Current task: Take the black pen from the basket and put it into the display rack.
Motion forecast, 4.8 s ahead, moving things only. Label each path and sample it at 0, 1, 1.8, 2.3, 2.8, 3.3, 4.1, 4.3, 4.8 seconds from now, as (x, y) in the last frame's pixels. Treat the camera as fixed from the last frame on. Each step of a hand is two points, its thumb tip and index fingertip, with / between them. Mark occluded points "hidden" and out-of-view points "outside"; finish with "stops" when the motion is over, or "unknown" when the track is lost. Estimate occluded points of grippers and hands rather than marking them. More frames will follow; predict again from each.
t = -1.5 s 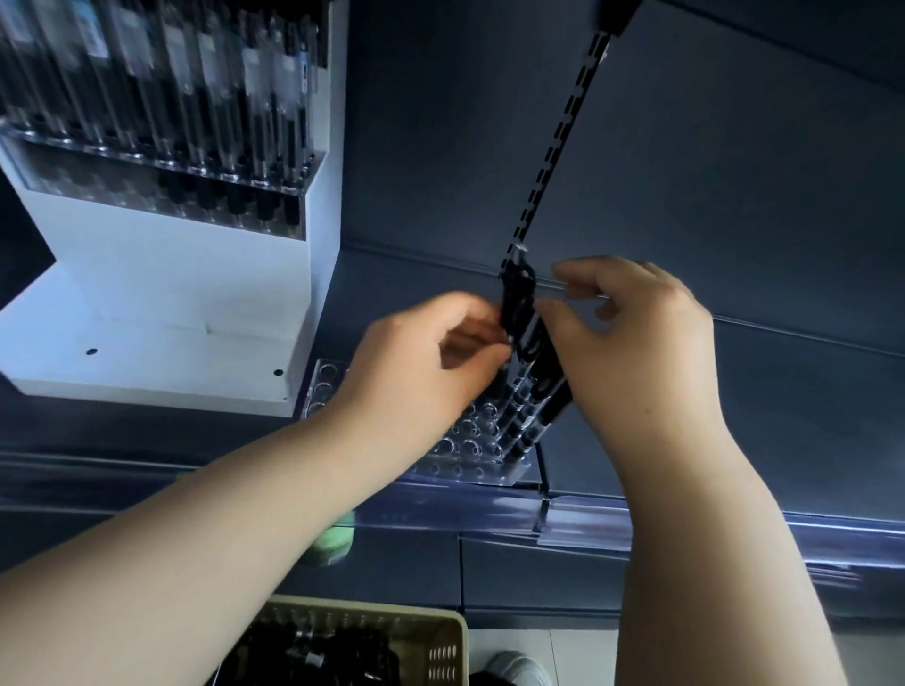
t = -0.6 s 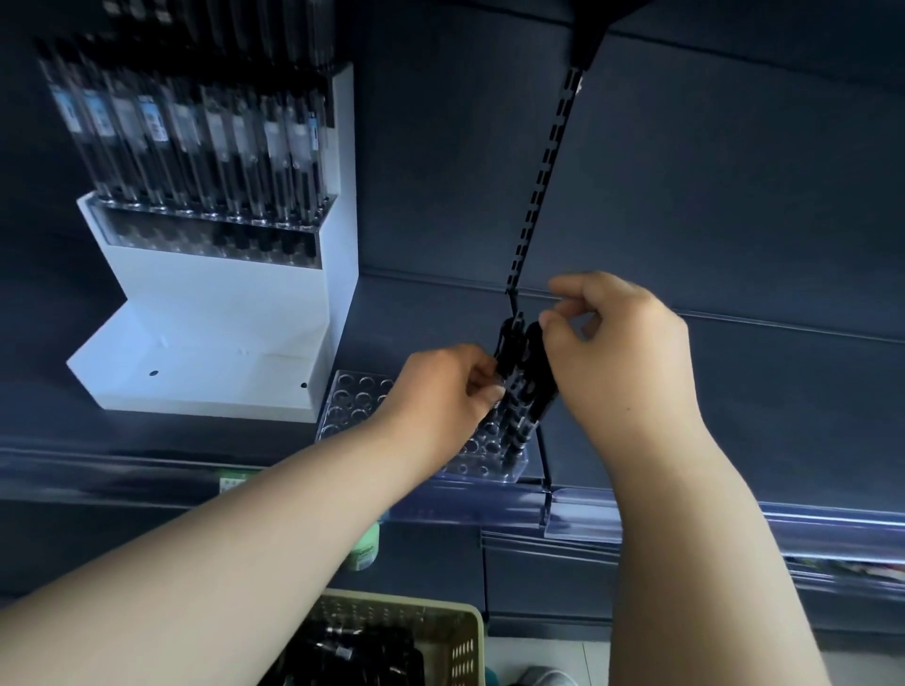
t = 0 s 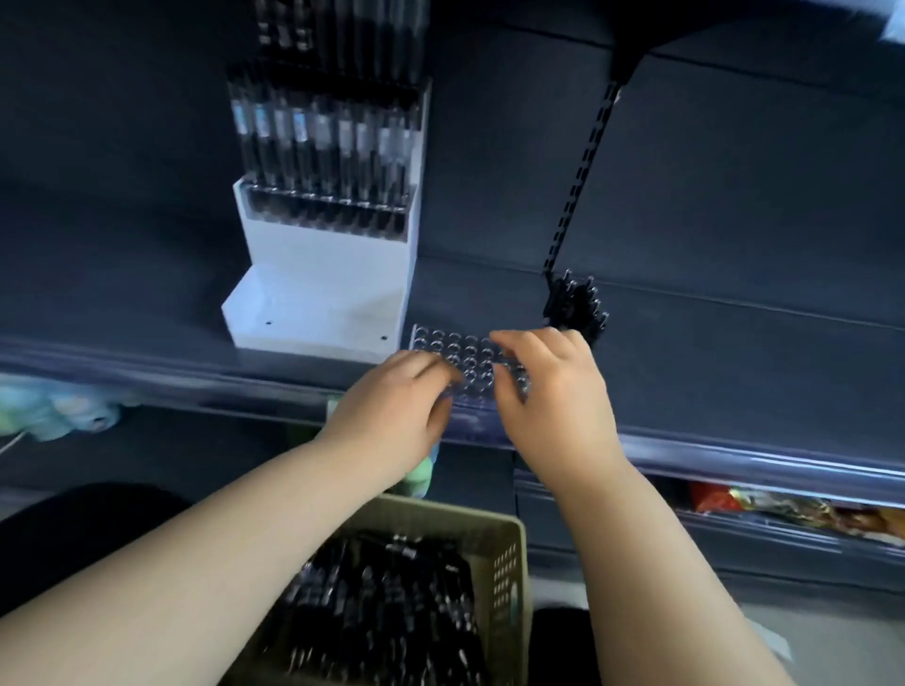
black click pen: hidden hidden (393, 550) (403, 531) (463, 483) (586, 302) (569, 305) (563, 320) (560, 329)
black click pen: hidden hidden hidden (359, 535) (340, 461) (408, 330) (448, 316) stops
left hand: (440, 402)/(453, 379) (363, 590)/(355, 583) (367, 587)/(349, 603) (357, 564)/(359, 569) (355, 474)/(352, 460) (422, 343)/(413, 322) (455, 334)/(459, 307) stops
right hand: (505, 366)/(500, 331) (417, 585)/(416, 548) (415, 566)/(422, 549) (383, 567)/(400, 544) (454, 480)/(469, 475) (596, 293)/(639, 264) (579, 276)/(587, 259) (574, 285)/(571, 275) (565, 299)/(561, 282)

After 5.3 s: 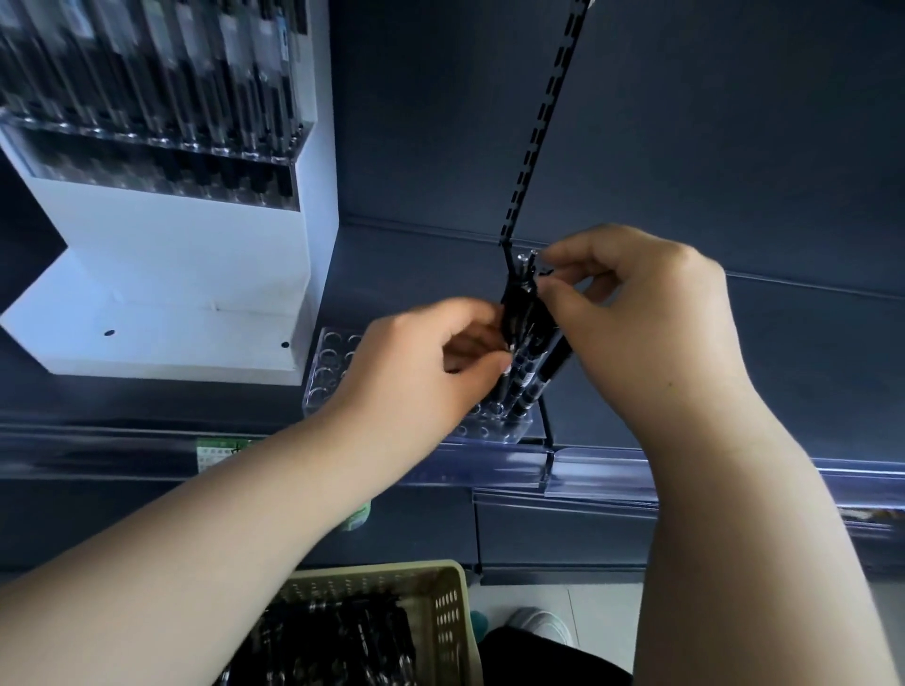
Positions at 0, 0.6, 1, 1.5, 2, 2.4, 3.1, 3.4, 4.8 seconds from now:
black click pen: (513, 328) (504, 364) hidden hidden hidden hidden hidden hidden hidden
left hand: (510, 360)/(525, 330) (498, 390)/(496, 350) (285, 504)/(302, 455) outside/(174, 657) outside outside outside outside (127, 602)/(78, 553)
right hand: (539, 273)/(531, 250) (551, 263)/(537, 243) (426, 415)/(410, 389) (326, 676)/(322, 645) outside outside outside outside (365, 494)/(347, 440)

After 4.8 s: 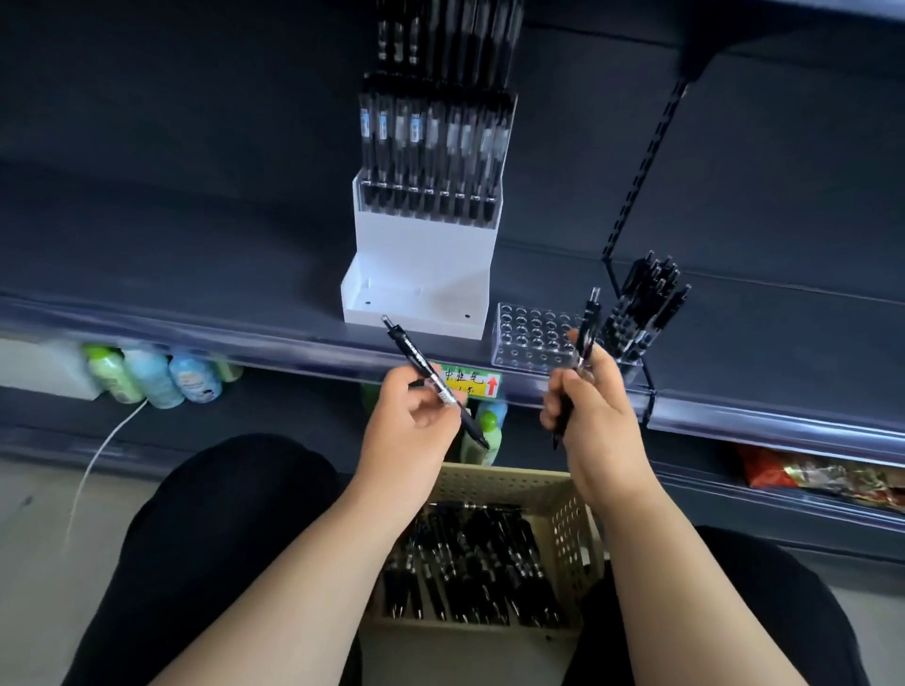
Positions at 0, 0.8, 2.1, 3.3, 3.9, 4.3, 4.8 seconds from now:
black click pen: (577, 366) (646, 235) (616, 269) hidden hidden hidden hidden
black click pen: (436, 382) (517, 275) (513, 265) (622, 270) (614, 299) hidden hidden
left hand: (457, 401)/(449, 369) (520, 266)/(524, 260) (518, 260)/(520, 254) (625, 290)/(629, 265) (616, 320)/(603, 310) (545, 344)/(542, 320) (454, 502)/(459, 482)
right hand: (564, 367)/(559, 336) (651, 211)/(670, 170) (614, 238)/(626, 212) (635, 241)/(633, 233) (657, 224)/(645, 226) (592, 292)/(585, 281) (498, 532)/(494, 519)

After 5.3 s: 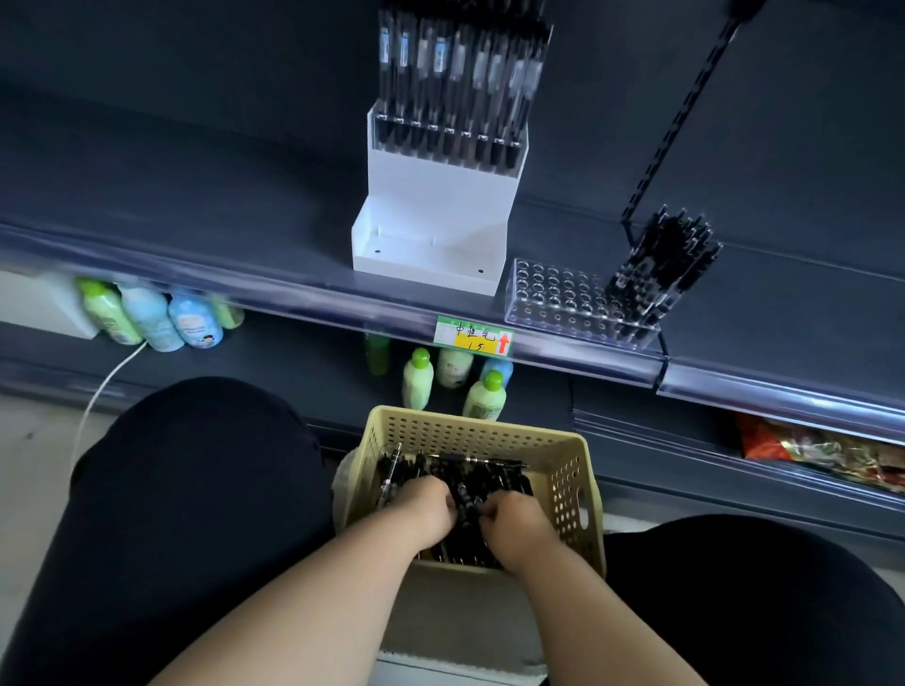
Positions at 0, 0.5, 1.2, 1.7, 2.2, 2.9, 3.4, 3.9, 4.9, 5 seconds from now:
black click pen: hidden hidden (480, 467) (555, 364) (709, 200) (671, 237) (655, 249) hidden hidden hidden
black click pen: hidden hidden (438, 466) (495, 350) (574, 182) (599, 210) (603, 216) (630, 239) (641, 277) (641, 277)
left hand: (448, 508)/(445, 511) (463, 512)/(467, 520) (447, 470)/(436, 456) (504, 351)/(498, 349) (580, 179)/(580, 167) (607, 212)/(604, 198) (612, 219)/(609, 205) (646, 240)/(639, 230) (652, 280)/(637, 280) (653, 280)/(636, 284)
right hand: (483, 515)/(477, 512) (474, 504)/(475, 518) (475, 494)/(480, 480) (548, 363)/(564, 341) (740, 175)/(782, 144) (686, 203)/(688, 187) (664, 222)/(673, 203) (652, 222)/(663, 210) (677, 218)/(672, 208) (679, 219)/(672, 209)

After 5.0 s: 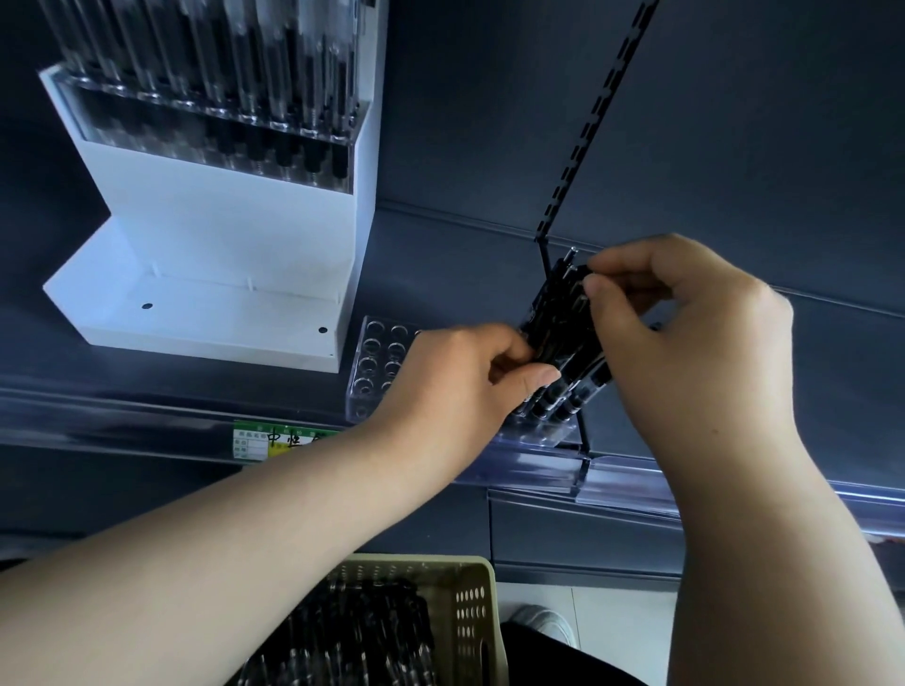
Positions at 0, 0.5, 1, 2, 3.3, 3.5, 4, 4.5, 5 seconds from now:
black click pen: hidden hidden hidden hidden (363, 650) outside outside (545, 549) (539, 265)
black click pen: hidden hidden hidden hidden (255, 653) (243, 649) (243, 662) (289, 414) (373, 299)
left hand: (559, 367)/(536, 368) (559, 379)/(532, 379) (507, 390)/(501, 347) outside/(214, 675) (279, 658)/(262, 645) (277, 649)/(251, 652) (241, 647)/(245, 598) (290, 406)/(286, 386) (372, 291)/(370, 263)
right hand: (592, 279)/(581, 263) (602, 282)/(585, 261) (590, 290)/(577, 269) outside/(345, 657) (360, 628)/(373, 598) (383, 628)/(393, 602) (440, 679)/outside (645, 454)/(708, 439) (597, 218)/(606, 194)

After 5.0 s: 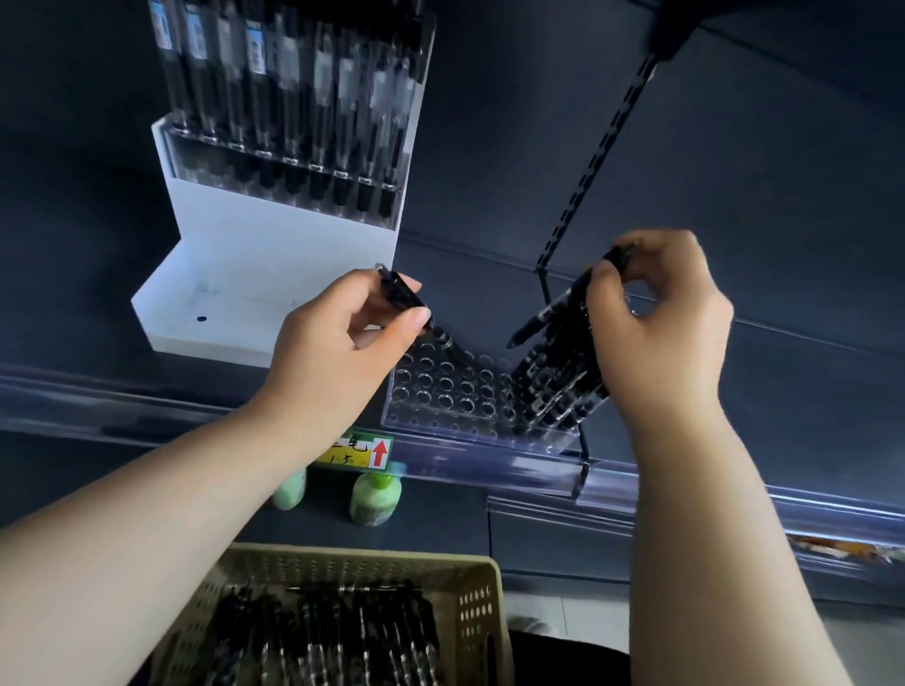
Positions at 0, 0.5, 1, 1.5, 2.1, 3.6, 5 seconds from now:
black click pen: (571, 297) (541, 310) (521, 325) (531, 324) hidden hidden hidden
black click pen: (424, 318) (399, 303) (400, 306) (467, 319) (529, 307) hidden hidden
left hand: (423, 312)/(425, 289) (397, 295)/(400, 281) (396, 294)/(398, 280) (471, 316)/(469, 287) (545, 303)/(528, 280) (491, 366)/(478, 330) (334, 659)/(343, 637)
right hand: (605, 262)/(612, 244) (561, 274)/(567, 259) (551, 278)/(551, 272) (569, 269)/(565, 248) (587, 274)/(573, 258) (577, 309)/(558, 289) (395, 680)/(394, 672)

